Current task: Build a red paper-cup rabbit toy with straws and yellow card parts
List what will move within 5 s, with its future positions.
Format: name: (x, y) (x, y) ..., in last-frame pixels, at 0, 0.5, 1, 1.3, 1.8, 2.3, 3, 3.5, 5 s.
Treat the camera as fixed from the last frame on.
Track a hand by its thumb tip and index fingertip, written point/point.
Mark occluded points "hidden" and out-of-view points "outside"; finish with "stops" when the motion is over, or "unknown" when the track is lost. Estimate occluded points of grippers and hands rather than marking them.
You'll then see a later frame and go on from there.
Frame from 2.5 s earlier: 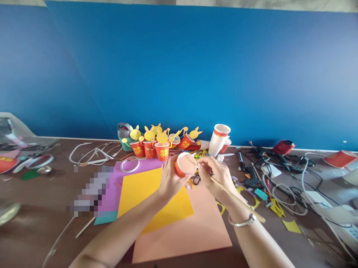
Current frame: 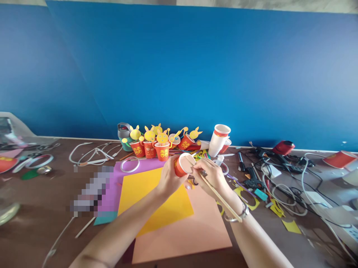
red paper cup with peach card top: (184, 165) (185, 160) (184, 166) (183, 167) (184, 169) (183, 168) (185, 168) (184, 169) (186, 172)
long wooden stick: (217, 194) (248, 172) (229, 179) (229, 188) (230, 185) (226, 190) (224, 190) (224, 186) (214, 187)
left hand: (187, 173)/(182, 159) (189, 170)/(183, 154) (184, 178)/(186, 157) (179, 176)/(185, 157) (182, 182)/(187, 160) (184, 178)/(188, 162) (186, 178)/(189, 162) (188, 184)/(187, 162) (192, 188)/(185, 162)
right hand: (196, 168)/(196, 174) (218, 157)/(211, 163) (201, 169)/(202, 172) (202, 173)/(200, 173) (198, 170)/(195, 171) (197, 172)/(192, 172) (196, 170)/(190, 169) (196, 170)/(191, 172) (192, 178)/(193, 175)

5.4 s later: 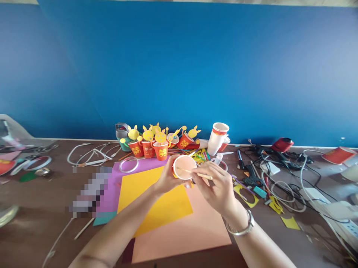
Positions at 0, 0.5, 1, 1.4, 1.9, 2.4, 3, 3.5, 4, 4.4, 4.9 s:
red paper cup with peach card top: (183, 167) (167, 155) (138, 144) (154, 144) (174, 155) (178, 159) (173, 157) (173, 158) (175, 159) (173, 157) (176, 156)
long wooden stick: (196, 173) (188, 162) (197, 146) (237, 183) hidden hidden hidden hidden hidden hidden hidden
left hand: (191, 181)/(181, 159) (167, 157)/(172, 149) (127, 140)/(141, 136) (152, 142)/(159, 139) (169, 150)/(181, 154) (175, 154)/(186, 161) (169, 152)/(182, 156) (172, 154)/(184, 159) (172, 156)/(184, 160) (170, 153)/(182, 156) (176, 154)/(183, 157)
right hand: (196, 174)/(193, 174) (195, 163)/(191, 161) (212, 158)/(214, 167) (224, 174)/(225, 178) (189, 164)/(193, 164) (189, 166)/(191, 167) (184, 166)/(180, 170) (187, 168)/(183, 170) (184, 170)/(182, 171) (186, 165)/(188, 168) (189, 165)/(192, 165)

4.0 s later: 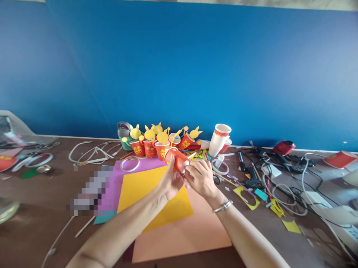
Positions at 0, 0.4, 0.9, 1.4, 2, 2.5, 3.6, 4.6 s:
red paper cup with peach card top: (177, 159) (175, 157) (179, 156) (190, 171) (183, 172) (184, 172) (185, 168) (185, 167)
yellow card sheet: (155, 199) (155, 199) (155, 199) (155, 199) (155, 199) (155, 199) (153, 204) (153, 213)
left hand: (174, 156)/(186, 160) (172, 153)/(184, 156) (178, 154)/(184, 158) (192, 180)/(188, 163) (185, 181)/(179, 170) (186, 182)/(179, 168) (177, 183)/(177, 167) (182, 189)/(186, 178)
right hand: (186, 170)/(184, 172) (188, 165)/(190, 169) (191, 165)/(193, 165) (199, 178)/(194, 161) (184, 180)/(185, 165) (185, 182)/(185, 159) (187, 177)/(185, 156) (208, 170)/(205, 169)

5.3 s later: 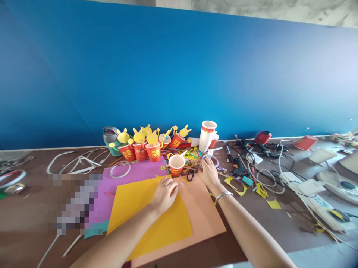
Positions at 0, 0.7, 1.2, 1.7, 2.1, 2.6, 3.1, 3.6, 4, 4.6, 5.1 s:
red paper cup with peach card top: (176, 165) (176, 165) (176, 165) (176, 165) (176, 165) (176, 165) (176, 165) (176, 165) (170, 169) (172, 173) (172, 174)
black-handled scissors: (191, 174) (191, 174) (191, 174) (201, 162) (200, 165) (196, 162) (194, 168) (194, 175) stops
left hand: (177, 187)/(180, 188) (183, 206)/(182, 193) (182, 203)/(184, 194) (183, 204)/(184, 194) (183, 203)/(184, 194) (181, 202)/(184, 197) (180, 200)/(183, 196) (169, 181)/(166, 168) (171, 183)/(164, 166) (172, 183)/(171, 174) (172, 183)/(170, 174)
right hand: (201, 166)/(198, 162) (204, 168)/(201, 164) (202, 169)/(198, 165) (203, 164)/(197, 158) (201, 166)/(196, 157) (200, 165)/(197, 155) (197, 169)/(194, 166) (194, 167)/(191, 163) (181, 175)/(178, 157) (174, 157)/(171, 157) (173, 157)/(171, 158)

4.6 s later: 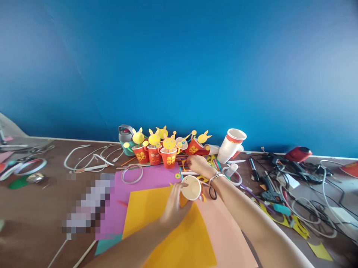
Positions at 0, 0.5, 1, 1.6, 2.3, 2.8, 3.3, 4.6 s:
red paper cup with peach card top: (191, 188) (191, 188) (191, 188) (191, 188) (201, 184) stops
bunch of purple and orange straws: hidden hidden hidden hidden (204, 153) (205, 151) (185, 154) (169, 152)
left hand: (189, 198)/(188, 188) (188, 198)/(188, 187) (189, 199)/(188, 187) (189, 198)/(188, 187) (192, 200)/(195, 186) (198, 159)/(193, 153) (179, 143)/(179, 142) (166, 139)/(163, 136)
right hand: (190, 164)/(187, 164) (189, 164)/(186, 164) (195, 162)/(193, 164) (192, 166)/(190, 167) (201, 155)/(198, 156) (201, 157)/(199, 159) (203, 161)/(202, 167) (199, 158)/(197, 160)

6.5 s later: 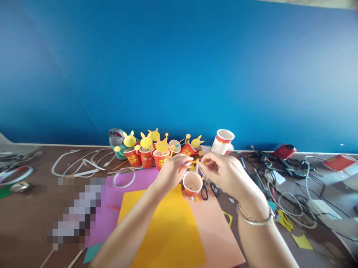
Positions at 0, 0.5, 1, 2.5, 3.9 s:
bunch of purple and orange straws: (189, 163) (175, 160) (179, 164) (185, 183) (187, 186)
left hand: (189, 164)/(195, 160) (184, 151)/(186, 150) (188, 154)/(190, 156) (189, 179)/(189, 175) (200, 178)/(202, 183)

